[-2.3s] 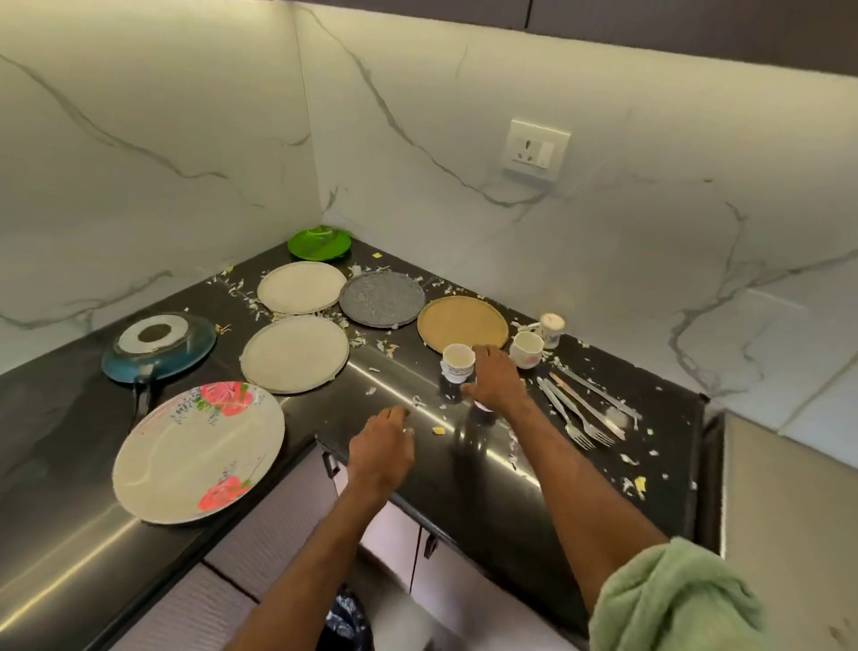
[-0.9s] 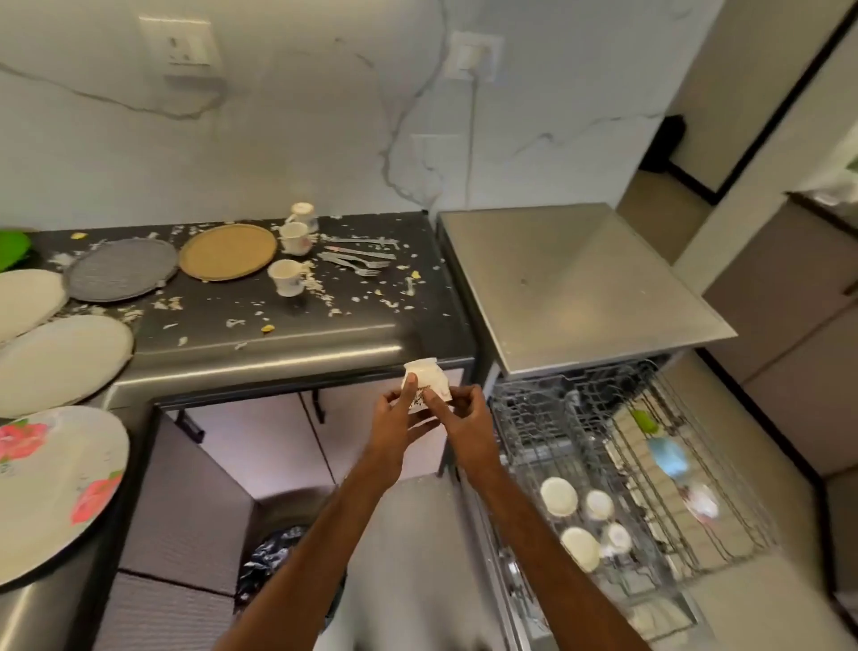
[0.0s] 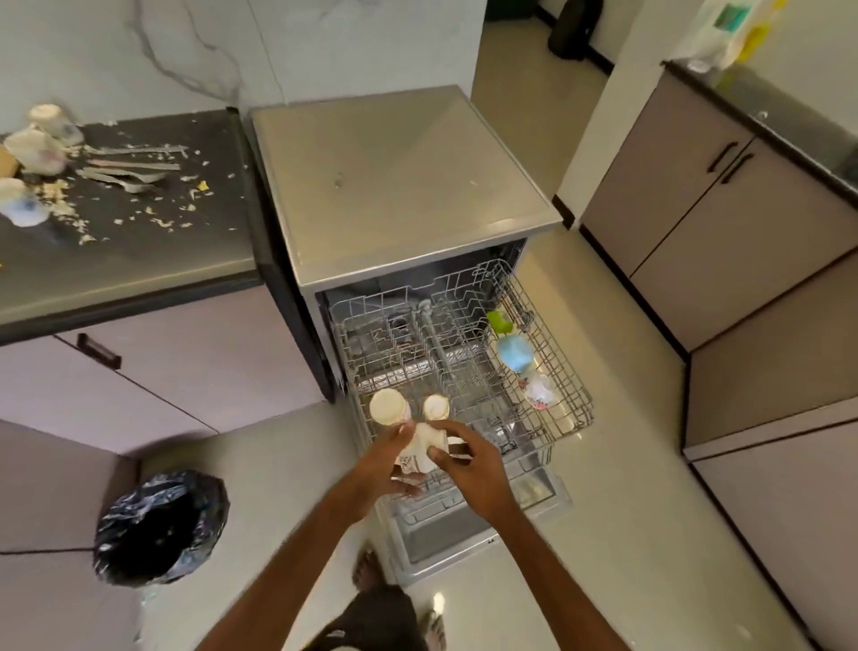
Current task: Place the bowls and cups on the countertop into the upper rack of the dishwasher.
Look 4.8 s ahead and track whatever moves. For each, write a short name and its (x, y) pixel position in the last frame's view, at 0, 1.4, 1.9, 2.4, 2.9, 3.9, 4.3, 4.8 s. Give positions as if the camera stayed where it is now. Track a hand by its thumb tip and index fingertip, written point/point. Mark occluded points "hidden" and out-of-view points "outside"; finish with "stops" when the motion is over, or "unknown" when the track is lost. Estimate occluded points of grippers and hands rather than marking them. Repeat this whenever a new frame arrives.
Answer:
small white patterned teacup: (422, 447) (423, 375) (421, 382) stops
left hand: (414, 420)/(426, 431) (391, 355)/(374, 317) (393, 366)/(374, 329) (393, 370)/(373, 334) stops
right hand: (430, 452)/(434, 426) (419, 374)/(430, 362) (421, 387)/(426, 366) (427, 389)/(425, 367) (426, 391)/(426, 369) (427, 388)/(434, 360) (426, 388)/(428, 367) (431, 393)/(425, 367)

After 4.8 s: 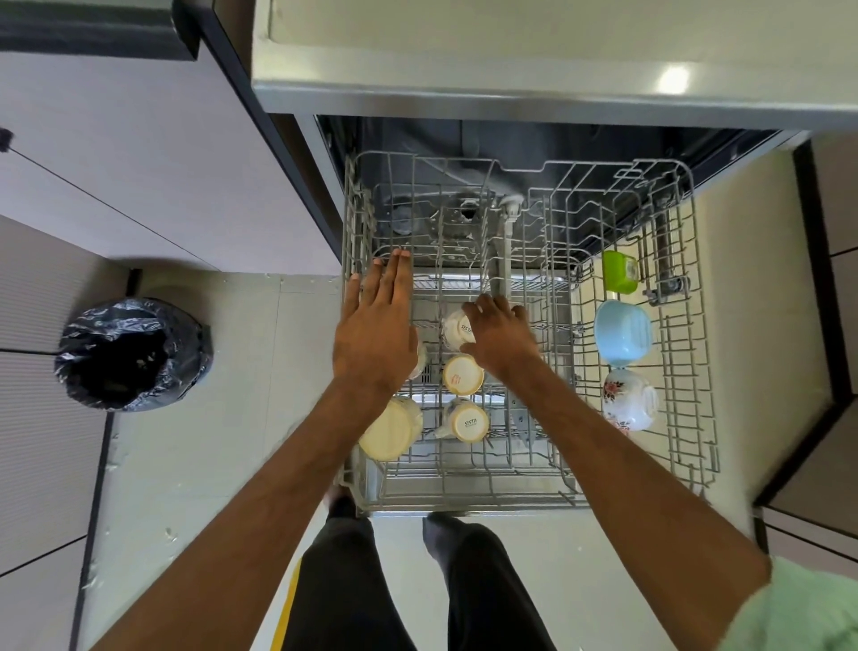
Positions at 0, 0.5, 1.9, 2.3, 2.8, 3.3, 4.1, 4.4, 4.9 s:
white teacup with blue print: hidden hidden outside outside outside hidden (131, 530) (359, 465) (484, 268)
left hand: (412, 316)/(397, 245) (410, 320)/(403, 249) outside outside outside outside (208, 388)/(268, 480) (363, 337)/(381, 345) (414, 165)/(475, 18)
right hand: (465, 349)/(470, 306) (511, 333)/(500, 288) outside outside outside outside (238, 530)/(295, 403) (384, 476)/(429, 399) (481, 295)/(505, 248)

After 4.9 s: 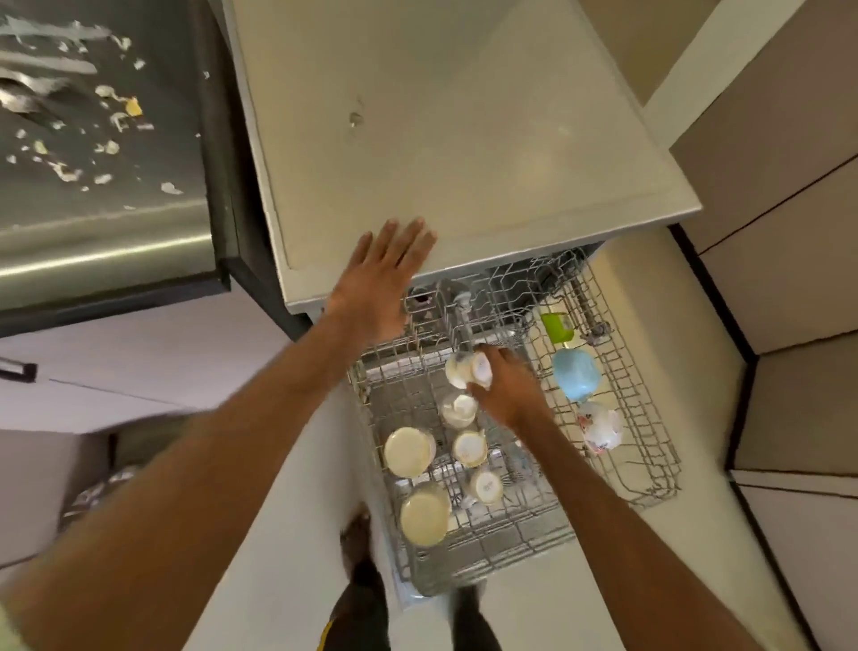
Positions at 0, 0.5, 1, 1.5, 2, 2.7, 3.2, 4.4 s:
white teacup with blue print: (469, 370) (438, 364) (439, 361) (440, 374) stops
left hand: (401, 316)/(425, 226) (381, 311)/(425, 225) (380, 308)/(426, 226) (381, 311)/(426, 226) (380, 310)/(424, 226) (376, 307)/(425, 226) (376, 310)/(425, 225) (160, 432)/(60, 316)
right hand: (470, 387)/(477, 346) (439, 377)/(445, 345) (461, 370)/(437, 341) (452, 387)/(441, 357) (439, 385)/(455, 357) (450, 393)/(452, 356) (464, 390)/(463, 344) (279, 355)/(248, 284)

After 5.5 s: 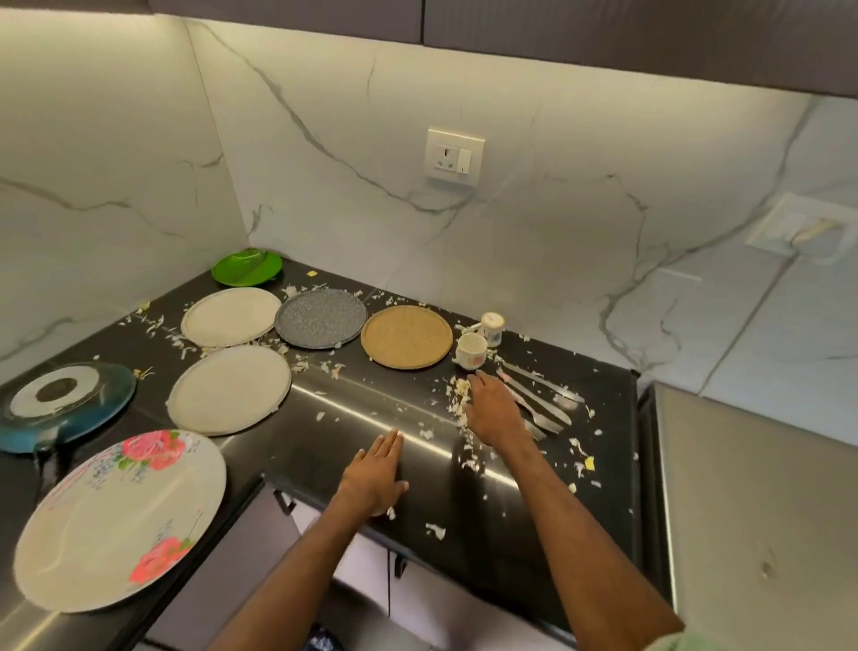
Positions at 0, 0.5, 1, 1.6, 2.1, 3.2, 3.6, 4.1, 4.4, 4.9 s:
white teacup with pink print: (471, 350) (469, 347) (457, 351) (480, 546) outside outside outside outside outside outside
left hand: (407, 479)/(399, 428) (400, 449)/(380, 419) (372, 415)/(375, 403) (458, 522)/(484, 544) outside outside outside outside stops
right hand: (470, 405)/(471, 373) (470, 363)/(467, 346) (456, 370)/(447, 358) (450, 572)/(454, 543) outside outside outside outside outside outside

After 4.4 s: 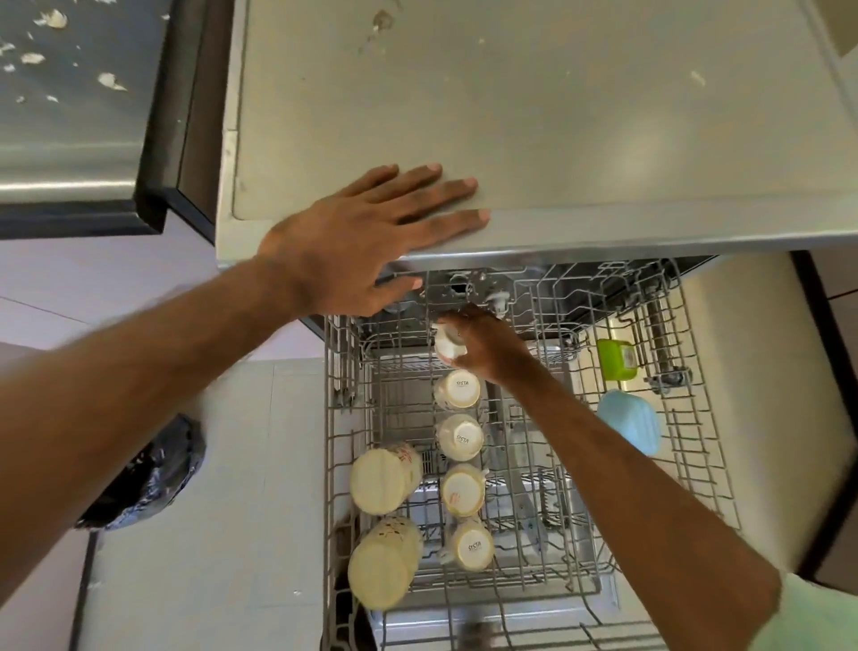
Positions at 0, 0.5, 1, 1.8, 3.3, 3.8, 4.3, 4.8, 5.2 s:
left hand: (423, 281)/(478, 202) (421, 276)/(478, 202) (420, 274)/(478, 201) (421, 276)/(477, 202) (421, 277)/(478, 206) (380, 347)/(401, 244) unknown
right hand: (457, 365)/(438, 321) (446, 367)/(439, 320) (455, 364)/(446, 322) (455, 358)/(452, 317) (468, 453)/(456, 426) (445, 450)/(443, 399) outside outside outside

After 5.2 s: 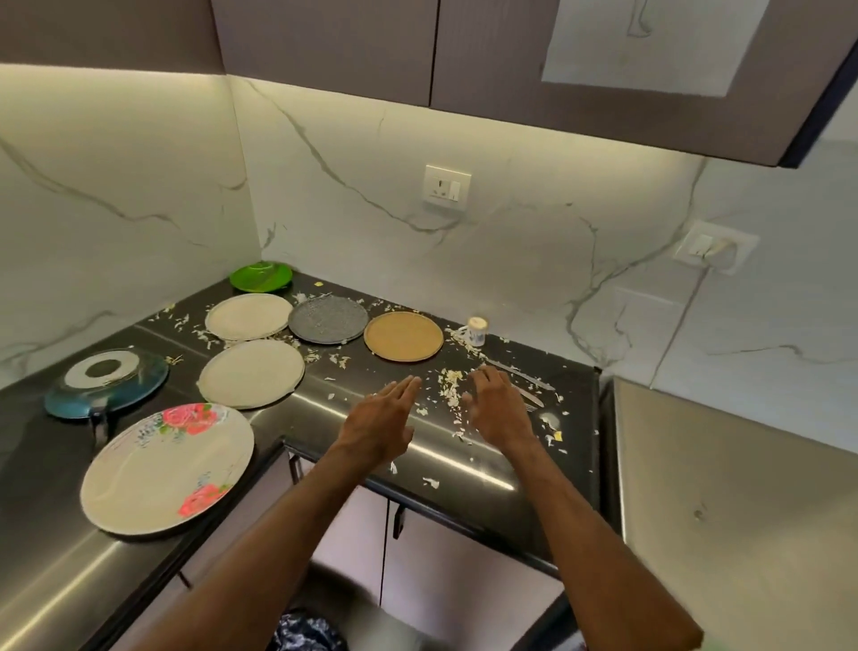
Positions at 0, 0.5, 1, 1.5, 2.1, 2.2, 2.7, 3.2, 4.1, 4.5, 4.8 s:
small white floral teacup: (476, 330) (477, 329) (463, 343) (426, 349) (454, 439) (475, 477) outside outside outside outside outside
left hand: (413, 424)/(417, 369) (419, 377)/(417, 343) (397, 380)/(386, 349) (413, 382)/(403, 363) (428, 418)/(453, 432) (454, 464)/(473, 471) outside outside outside stops
right hand: (464, 395)/(471, 374) (479, 338)/(483, 322) (469, 339)/(463, 328) (425, 343)/(438, 336) (437, 455)/(461, 428) (456, 496)/(484, 468) outside outside outside outside outside

